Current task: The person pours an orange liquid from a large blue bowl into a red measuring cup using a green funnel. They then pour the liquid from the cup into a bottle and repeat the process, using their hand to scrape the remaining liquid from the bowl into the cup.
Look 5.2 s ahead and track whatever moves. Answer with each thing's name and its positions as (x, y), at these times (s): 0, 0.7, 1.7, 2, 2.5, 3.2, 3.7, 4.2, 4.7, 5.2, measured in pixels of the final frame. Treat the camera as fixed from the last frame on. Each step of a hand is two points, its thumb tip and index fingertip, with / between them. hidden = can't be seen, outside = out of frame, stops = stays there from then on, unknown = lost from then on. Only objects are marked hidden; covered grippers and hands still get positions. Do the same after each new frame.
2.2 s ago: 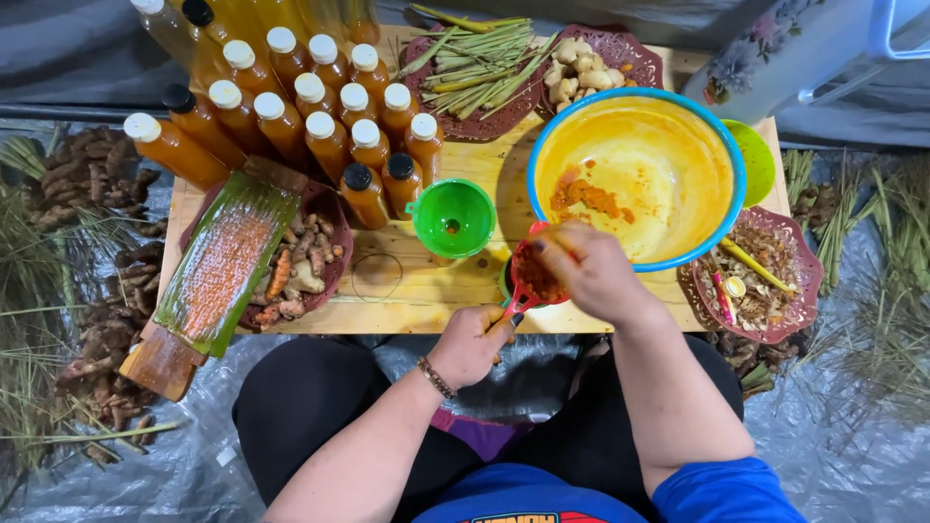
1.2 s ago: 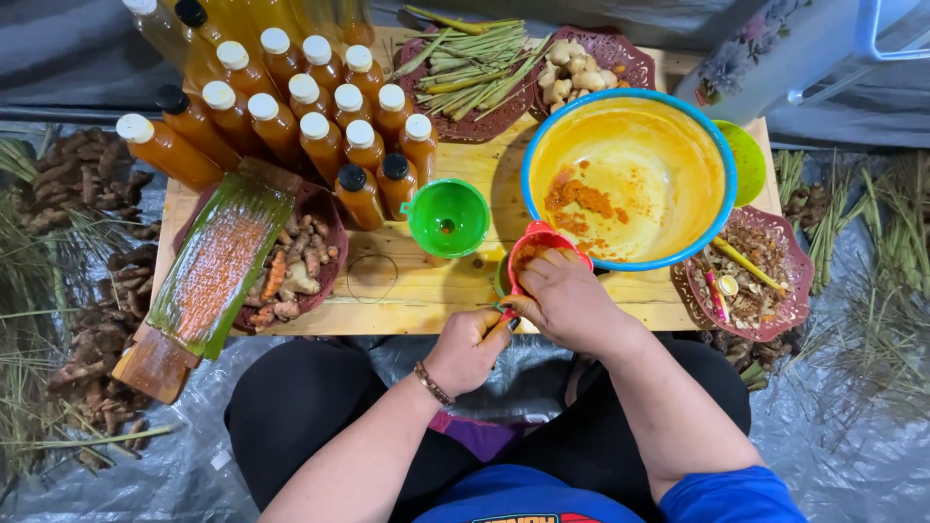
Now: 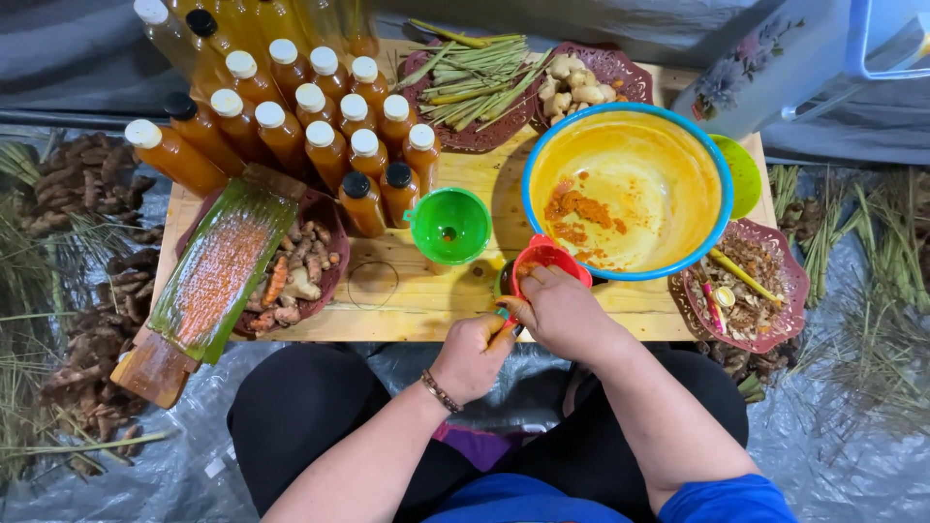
clump of orange turmeric pulp: hidden hidden (564, 250) (564, 255) (563, 257) (559, 263) (554, 264) (554, 260) (550, 264) (549, 267)
right hand: (501, 301)/(525, 297) (496, 289)/(524, 296) (528, 261)/(551, 255) (542, 245)/(559, 238) (555, 235)/(559, 249) (574, 224)/(566, 274) stops

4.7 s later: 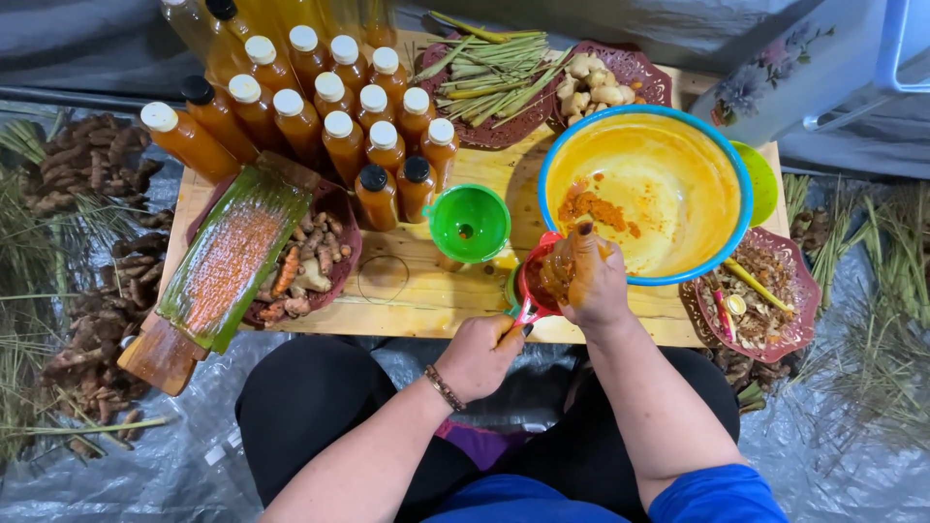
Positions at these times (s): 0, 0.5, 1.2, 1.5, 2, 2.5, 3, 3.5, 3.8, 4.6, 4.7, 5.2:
clump of orange turmeric pulp: (562, 266) (560, 268) (558, 268) (557, 270) (555, 271) (555, 270) (560, 268) (628, 227) (636, 215) stops
right hand: (592, 219)/(578, 278) (592, 219)/(582, 278) (591, 221)/(587, 277) (585, 225)/(584, 280) (581, 229)/(578, 283) (580, 229)/(577, 283) (577, 223)/(577, 277) (647, 189)/(652, 208) (653, 188)/(669, 166) (513, 314)/(531, 293) (518, 314)/(535, 292) (513, 314)/(532, 275)

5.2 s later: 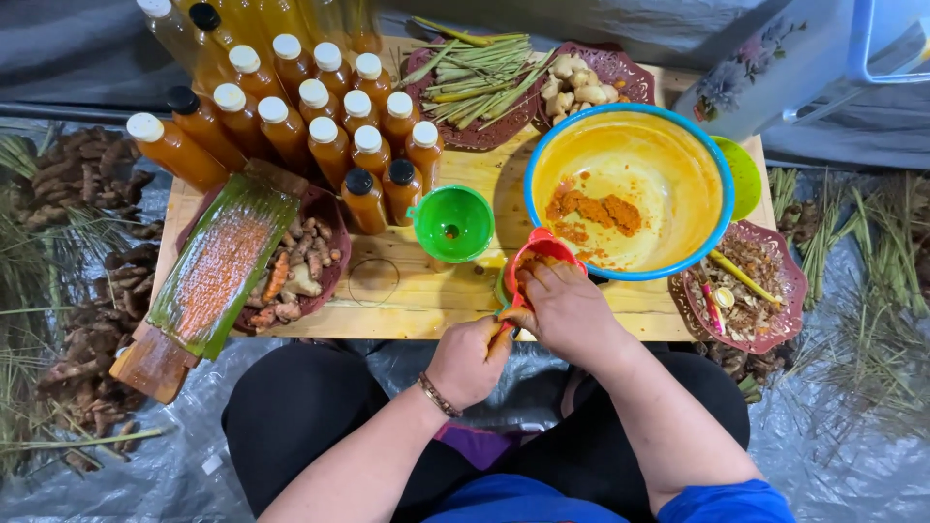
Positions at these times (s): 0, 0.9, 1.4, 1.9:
right hand: (502, 315)/(520, 276) (517, 303)/(527, 275) (521, 296)/(526, 310) (536, 297)/(530, 299)

